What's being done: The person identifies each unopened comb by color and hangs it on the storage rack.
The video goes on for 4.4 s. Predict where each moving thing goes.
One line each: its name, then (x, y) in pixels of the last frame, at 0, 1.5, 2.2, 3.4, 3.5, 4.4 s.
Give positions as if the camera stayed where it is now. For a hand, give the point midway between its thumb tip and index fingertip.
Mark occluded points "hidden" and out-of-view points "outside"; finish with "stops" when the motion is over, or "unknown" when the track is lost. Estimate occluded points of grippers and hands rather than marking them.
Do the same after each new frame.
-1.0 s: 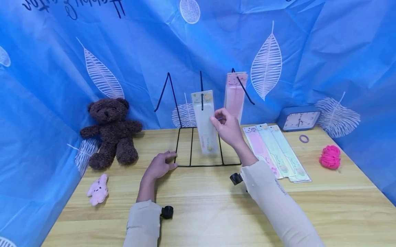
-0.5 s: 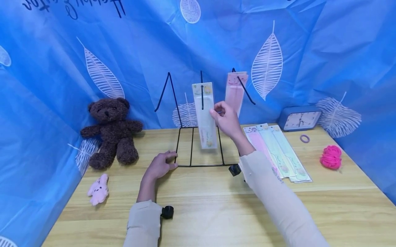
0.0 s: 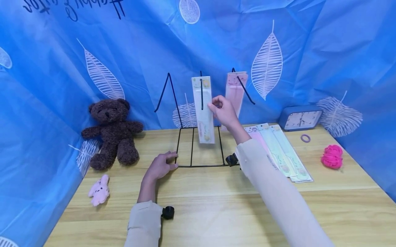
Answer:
packaged pink comb: (261, 145) (261, 145) (261, 145) (262, 154) (258, 154) (254, 154)
right hand: (209, 102) (210, 118) (233, 127) (258, 139) (257, 140) (254, 144)

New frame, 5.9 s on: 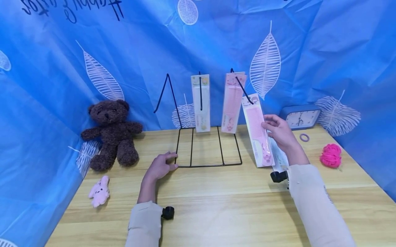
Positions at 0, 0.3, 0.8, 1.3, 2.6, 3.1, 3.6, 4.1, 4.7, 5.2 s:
packaged pink comb: (258, 131) (260, 126) (265, 118) (269, 122) (255, 128) (244, 127) (240, 122) (239, 116) (237, 110) (235, 109)
right hand: (263, 119) (265, 115) (275, 109) (278, 115) (262, 122) (251, 122) (247, 117) (245, 111) (243, 105) (242, 104)

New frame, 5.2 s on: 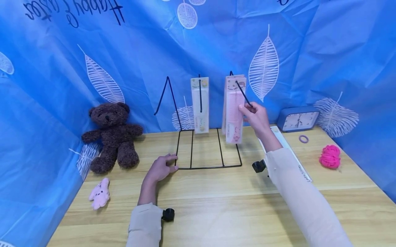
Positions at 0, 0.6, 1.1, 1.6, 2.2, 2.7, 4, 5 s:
packaged pale green comb: (272, 156) (272, 156) (272, 156) (272, 156) (275, 153) (267, 153) (262, 152) (267, 127)
right hand: (241, 106) (245, 119) (258, 127) (275, 132) (272, 140) (268, 143) (262, 141) (277, 117)

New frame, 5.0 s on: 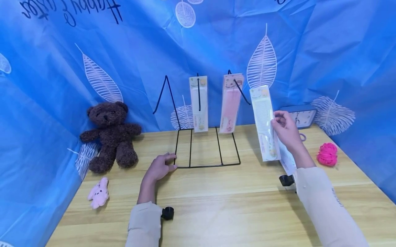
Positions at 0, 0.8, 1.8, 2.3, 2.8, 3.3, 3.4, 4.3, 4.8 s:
packaged pale green comb: (265, 123) (265, 109) (238, 116) (227, 124) (218, 132) (218, 133) (218, 133) (209, 131) (203, 128)
right hand: (275, 116) (276, 102) (251, 114) (239, 121) (230, 128) (230, 129) (230, 129) (218, 132) (211, 130)

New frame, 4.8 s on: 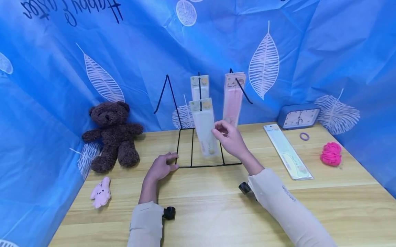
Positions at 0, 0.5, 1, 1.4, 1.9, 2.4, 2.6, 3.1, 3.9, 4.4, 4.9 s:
packaged pale green comb: (205, 128) (202, 120) (202, 115) (202, 109) (201, 105) stops
right hand: (212, 129) (209, 121) (209, 114) (208, 109) (210, 115) (212, 117) (215, 117) (233, 120) (274, 125) (284, 136) (286, 143)

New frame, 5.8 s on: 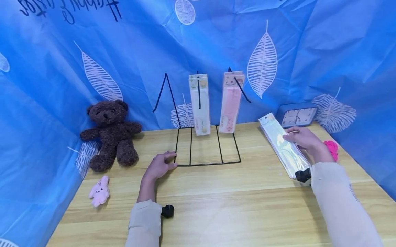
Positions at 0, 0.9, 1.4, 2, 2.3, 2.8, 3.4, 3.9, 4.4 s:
packaged pale green comb: (284, 145) (279, 131) (275, 119) (270, 115) (267, 118) (266, 118) (251, 126) (228, 133) (218, 138)
right hand: (286, 135) (283, 123) (282, 114) (281, 112) (278, 115) (277, 118) (263, 127) (236, 134) (226, 138)

